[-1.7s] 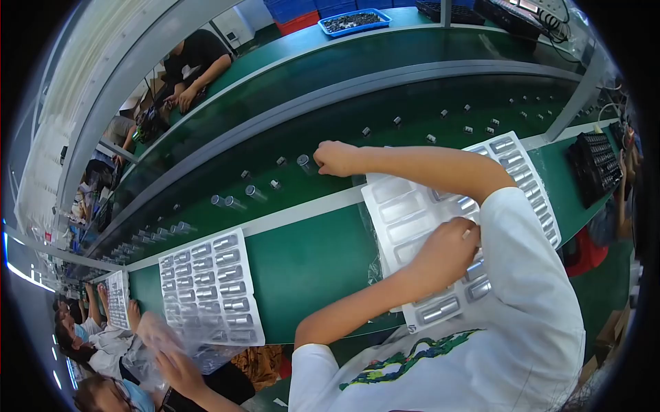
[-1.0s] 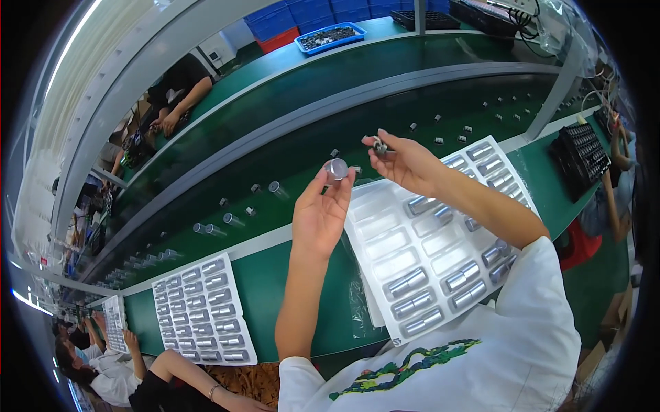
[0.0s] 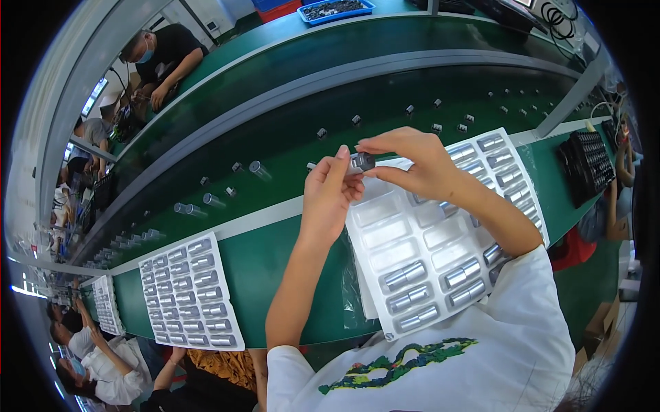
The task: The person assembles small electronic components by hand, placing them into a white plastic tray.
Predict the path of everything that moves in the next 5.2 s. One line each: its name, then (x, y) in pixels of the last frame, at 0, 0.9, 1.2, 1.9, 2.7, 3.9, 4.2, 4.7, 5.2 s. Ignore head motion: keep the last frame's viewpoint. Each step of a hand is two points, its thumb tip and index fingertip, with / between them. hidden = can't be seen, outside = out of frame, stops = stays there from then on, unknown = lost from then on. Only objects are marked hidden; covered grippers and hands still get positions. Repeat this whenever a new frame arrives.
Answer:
silver cylindrical shell: (349, 166) (270, 174) (272, 182) stops
silver cylindrical shell: (419, 294) hidden hidden (462, 293) (449, 308) (435, 288) (427, 286) (420, 313) (421, 329)
dark electronic insert: (364, 161) (281, 162) hidden hidden hidden hidden hidden hidden hidden
dark electronic insert: hidden hidden hidden (462, 148) (458, 299) (444, 287) (432, 284) (440, 299) hidden
left hand: (345, 149)/(352, 163) (442, 294)/(448, 273) (435, 297)/(441, 275) (430, 301)/(434, 284) (442, 314)/(437, 291) (434, 303)/(427, 268) (439, 291)/(427, 257) (430, 314)/(428, 284) (427, 312)/(431, 297)
right hand: (377, 174)/(365, 145) (281, 175)/(278, 161) (296, 177)/(298, 163) (471, 143)/(452, 134) (461, 310)/(465, 289) (449, 299)/(451, 281) (448, 293)/(442, 280) (452, 309)/(442, 289) (431, 331)/(421, 325)

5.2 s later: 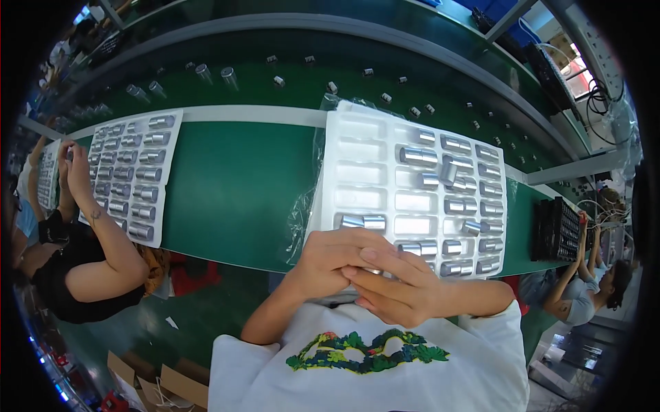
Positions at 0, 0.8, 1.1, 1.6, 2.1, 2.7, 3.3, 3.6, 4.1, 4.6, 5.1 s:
silver cylindrical shell: (369, 270) hidden hidden (264, 87) stops
silver cylindrical shell: hidden hidden hidden (353, 227) (408, 239) (395, 230) (313, 80) (309, 81) (301, 82) stops
silver cylindrical shell: (351, 221) (351, 221) (351, 221) (351, 221) (351, 221) (351, 221) (351, 221) (351, 221) (349, 219) (347, 214) (378, 233)
dark electronic insert: hidden hidden (267, 61) (434, 59) (436, 227) (400, 224) (321, 72) hidden hidden hidden hidden
dark electronic insert: hidden hidden hidden hidden hidden hidden hidden hidden (274, 62) (419, 108) (419, 205)
left hand: (373, 260)/(387, 242) (382, 285)/(386, 264) (374, 287)/(378, 272) (355, 236)/(352, 204) (379, 216)/(392, 221) (389, 215)/(393, 214) (353, 277)/(346, 240) (358, 267)/(349, 240) (355, 230)/(348, 211) (330, 214)/(348, 182) (380, 251)/(369, 206)
right hand: (370, 283)/(365, 270) (284, 91)/(291, 79) (265, 83)/(275, 73) (459, 57)/(415, 50) (440, 240)/(441, 213) (408, 242)/(399, 215) (320, 87)/(320, 75) (288, 76)/(300, 59) (277, 64)/(276, 50) (432, 105)/(408, 98) (427, 225)/(422, 196)

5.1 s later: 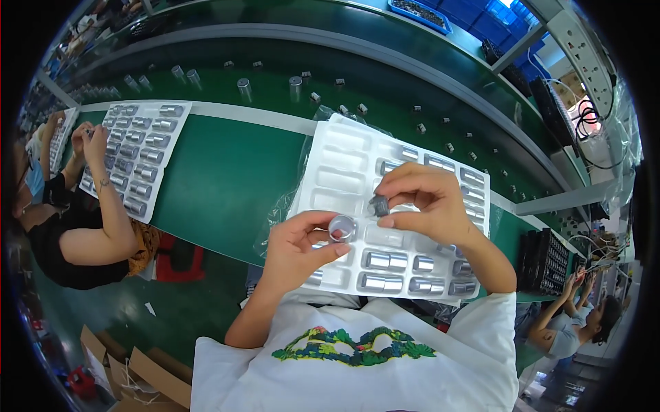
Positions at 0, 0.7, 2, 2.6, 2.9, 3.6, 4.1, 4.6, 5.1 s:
silver cylindrical shell: (341, 229) (340, 219) hidden (297, 92) stops
silver cylindrical shell: hidden hidden (314, 246) (280, 221) (302, 219) (298, 224) (293, 206) (284, 205) (273, 200)
dark electronic insert: (379, 205) (358, 223) hidden hidden hidden hidden hidden hidden hidden
dark electronic insert: hidden hidden (301, 87) (342, 153) (347, 185) (325, 224) (309, 211) (315, 210) hidden
left hand: (343, 248)/(338, 204) (347, 234)/(343, 195) (323, 256)/(327, 239) (302, 232)/(302, 198) (295, 223)/(309, 204) (306, 209)/(335, 215) (323, 213)/(330, 211) (292, 193)/(321, 195) (317, 212)/(318, 190)
right hand: (387, 225)/(382, 196) (363, 241)/(362, 214) (293, 93)/(301, 85) (350, 139)/(330, 127) (351, 203)/(335, 157) (337, 243)/(328, 218) (321, 228)/(316, 204) (316, 226)/(322, 201) (308, 217)/(299, 201)

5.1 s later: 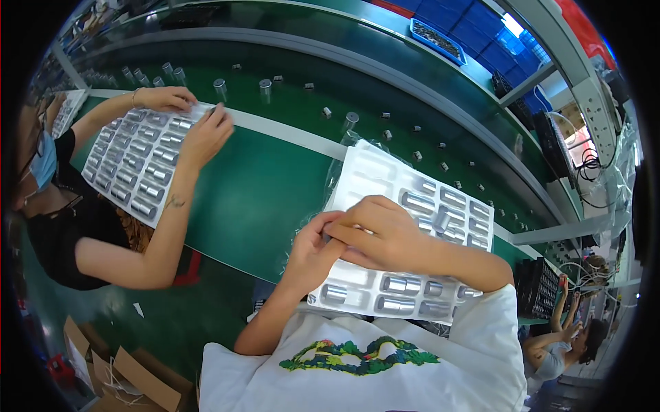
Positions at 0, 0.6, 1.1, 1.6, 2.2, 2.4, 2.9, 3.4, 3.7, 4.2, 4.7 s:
silver cylindrical shell: (329, 234) (349, 115) stops
silver cylindrical shell: (334, 294) (337, 295) (359, 253) (368, 246) (370, 261) (373, 264) (371, 253) (360, 244) (368, 141) (372, 128) (372, 128)
silver cylindrical shell: (374, 254) (374, 254) (374, 254) (374, 254) (374, 254) (374, 254) (374, 254) (374, 254) (374, 254) (384, 254) (375, 236)
dark electronic insert: hidden hidden (421, 119) (400, 212) (386, 255) (384, 261) (382, 253) (374, 170) (369, 135) hidden hidden
left hand: (350, 240)/(349, 216) (339, 309)/(346, 294) (348, 259)/(354, 229) (351, 248)/(357, 228) (360, 266)/(364, 246) (360, 265)/(367, 249) (359, 256)/(365, 240) (369, 256)/(366, 230) (373, 249)/(366, 218) (385, 266)/(391, 249) (364, 238)/(372, 219)
right hand: (343, 244)/(339, 230) (377, 129)/(383, 120) (428, 119)/(415, 105) (410, 200)/(388, 201) (399, 269)/(393, 247) (397, 273)/(391, 252) (392, 268)/(392, 250) (370, 267)/(364, 247) (369, 149)/(365, 132) (377, 135)/(381, 120) (431, 146)/(418, 149)

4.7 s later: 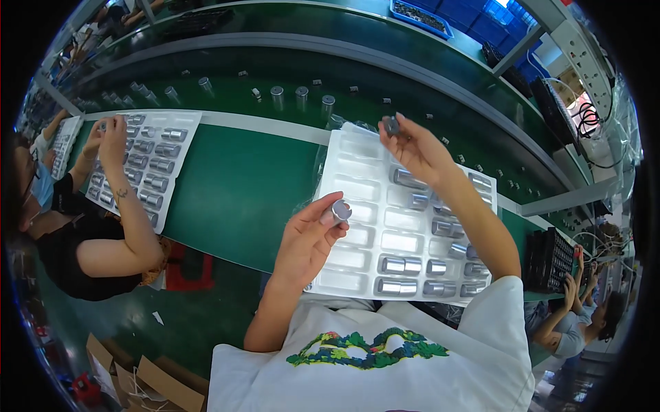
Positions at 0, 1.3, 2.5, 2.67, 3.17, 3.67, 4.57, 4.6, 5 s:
silver cylindrical shell: (339, 212) (374, 230) (381, 116) stops
silver cylindrical shell: (392, 265) (392, 265) (392, 265) (404, 265) (397, 241) (384, 230) (400, 248) (402, 245) (387, 237)
dark electronic insert: (391, 126) (384, 228) (361, 106) hidden hidden hidden hidden hidden hidden
dark electronic insert: hidden hidden hidden hidden (405, 92) (446, 213) (429, 249) (430, 246) (407, 162)
left hand: (329, 215)/(338, 195) (365, 245)/(355, 218) (412, 293)/(419, 277) (412, 285)/(418, 272) (411, 255)/(413, 233) (397, 239)/(398, 209) (411, 265)/(411, 231) (413, 261)/(412, 226) (413, 245)/(406, 225)
right hand: (398, 115)/(386, 120) (388, 246)/(384, 220) (359, 116)/(361, 106) (366, 117)/(370, 110) (411, 97)/(400, 88) (451, 227)/(442, 197) (437, 267)/(435, 246) (436, 265)/(435, 243) (412, 261)/(408, 241)

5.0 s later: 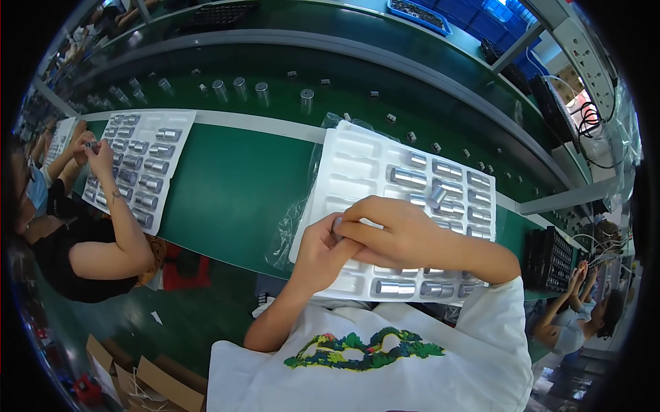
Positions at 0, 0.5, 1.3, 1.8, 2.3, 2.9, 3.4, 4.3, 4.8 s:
silver cylindrical shell: (338, 227) (349, 99) stops
silver cylindrical shell: (387, 287) (384, 271) (379, 242) (377, 238) (392, 254) (404, 239) (372, 140) (341, 103) (341, 103)
silver cylindrical shell: (405, 288) (405, 288) (405, 288) (405, 288) (405, 288) (405, 288) (405, 288) (414, 256) (377, 226)
dark electronic insert: (360, 147) (351, 94) hidden hidden hidden hidden hidden hidden hidden
dark electronic insert: hidden hidden (383, 68) (422, 197) (407, 244) (404, 245) (369, 138) hidden hidden
dark electronic insert: hidden hidden hidden hidden hidden hidden hidden (388, 81) (420, 177)
left hand: (362, 235)/(359, 214) (395, 299)/(407, 280) (376, 251)/(381, 235) (369, 250)/(366, 217) (393, 270)/(387, 235) (407, 260)/(400, 213) (400, 249)/(375, 201) (406, 276)/(413, 254) (357, 225)/(372, 215)
right hand: (356, 252)/(344, 228) (342, 101)/(346, 87) (390, 71)/(381, 65) (424, 211)/(413, 171) (418, 254)/(418, 231) (407, 254)/(412, 239) (369, 156)/(365, 136) (398, 77)/(389, 77) (427, 176)/(409, 161)

